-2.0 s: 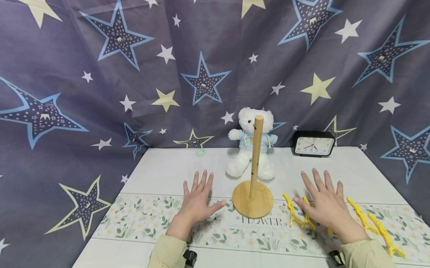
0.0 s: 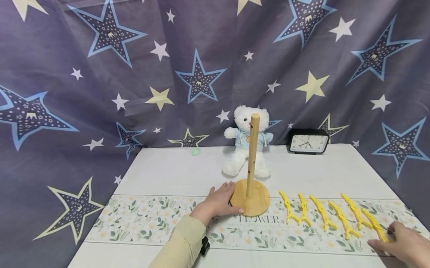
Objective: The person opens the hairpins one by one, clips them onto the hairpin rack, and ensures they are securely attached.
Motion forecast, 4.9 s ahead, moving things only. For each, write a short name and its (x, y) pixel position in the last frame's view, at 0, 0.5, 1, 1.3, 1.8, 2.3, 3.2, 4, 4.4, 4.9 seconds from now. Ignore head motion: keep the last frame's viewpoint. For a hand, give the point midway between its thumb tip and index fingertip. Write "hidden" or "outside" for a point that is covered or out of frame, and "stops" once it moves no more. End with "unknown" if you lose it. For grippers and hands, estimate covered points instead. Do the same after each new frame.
yellow hairpin: (376, 226) (374, 217) (373, 211) (350, 197) (320, 183) (294, 182) (269, 181) (252, 185) stops

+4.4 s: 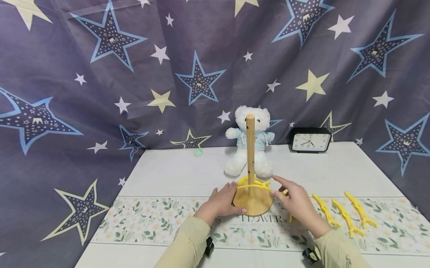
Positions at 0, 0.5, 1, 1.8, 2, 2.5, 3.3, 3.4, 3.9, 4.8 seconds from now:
yellow hairpin: (359, 209) (359, 209) (359, 209) (359, 209) (360, 209) (358, 208) (341, 182) (338, 180) (315, 170) (272, 175)
right hand: (267, 183) (292, 189) (324, 196) (357, 216) (356, 222) (360, 224) (344, 190) (341, 187) (317, 179) (279, 176)

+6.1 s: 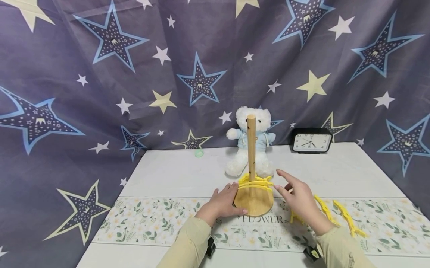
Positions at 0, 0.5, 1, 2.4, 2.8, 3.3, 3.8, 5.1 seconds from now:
yellow hairpin: hidden hidden hidden (347, 217) (346, 210) (333, 198) (316, 187) (280, 175)
right hand: (270, 177) (299, 191) (325, 202) (346, 236) (346, 226) (334, 207) (322, 193) (290, 176)

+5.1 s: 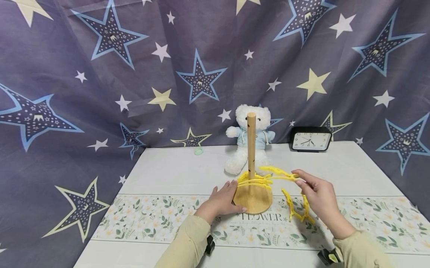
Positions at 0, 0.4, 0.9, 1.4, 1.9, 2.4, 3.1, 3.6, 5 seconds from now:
yellow hairpin: (280, 173) (270, 173) (259, 173) (255, 174) stops
right hand: (289, 175) (277, 173) (265, 171) (260, 173) (279, 175) (302, 184) (321, 199) (320, 214) (320, 218)

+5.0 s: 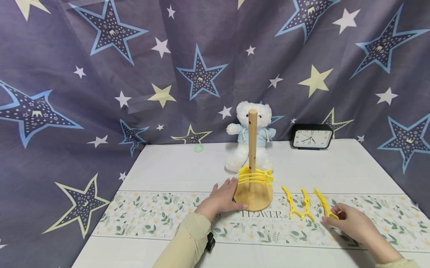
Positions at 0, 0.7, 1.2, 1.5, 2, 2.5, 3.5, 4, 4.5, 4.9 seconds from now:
yellow hairpin: (325, 204) (317, 182) (299, 171) (291, 165) (283, 163) (270, 165) (257, 170) stops
right hand: (320, 216) (316, 191) (303, 177) (297, 172) (291, 167) (277, 167) (267, 164) (284, 174) (298, 186) (302, 202)

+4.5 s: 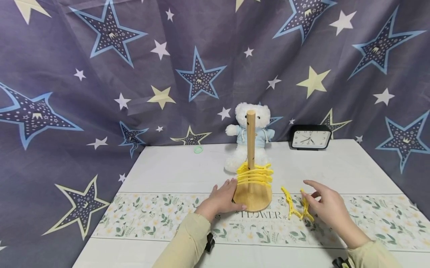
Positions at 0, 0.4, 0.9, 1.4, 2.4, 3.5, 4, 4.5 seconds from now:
yellow hairpin: (306, 206) (306, 206) (306, 203) (306, 204) (305, 193) (295, 170) (289, 155) (283, 160)
right hand: (297, 187) (300, 202) (298, 216) (298, 217) (304, 204) (300, 174) (298, 162) (293, 162)

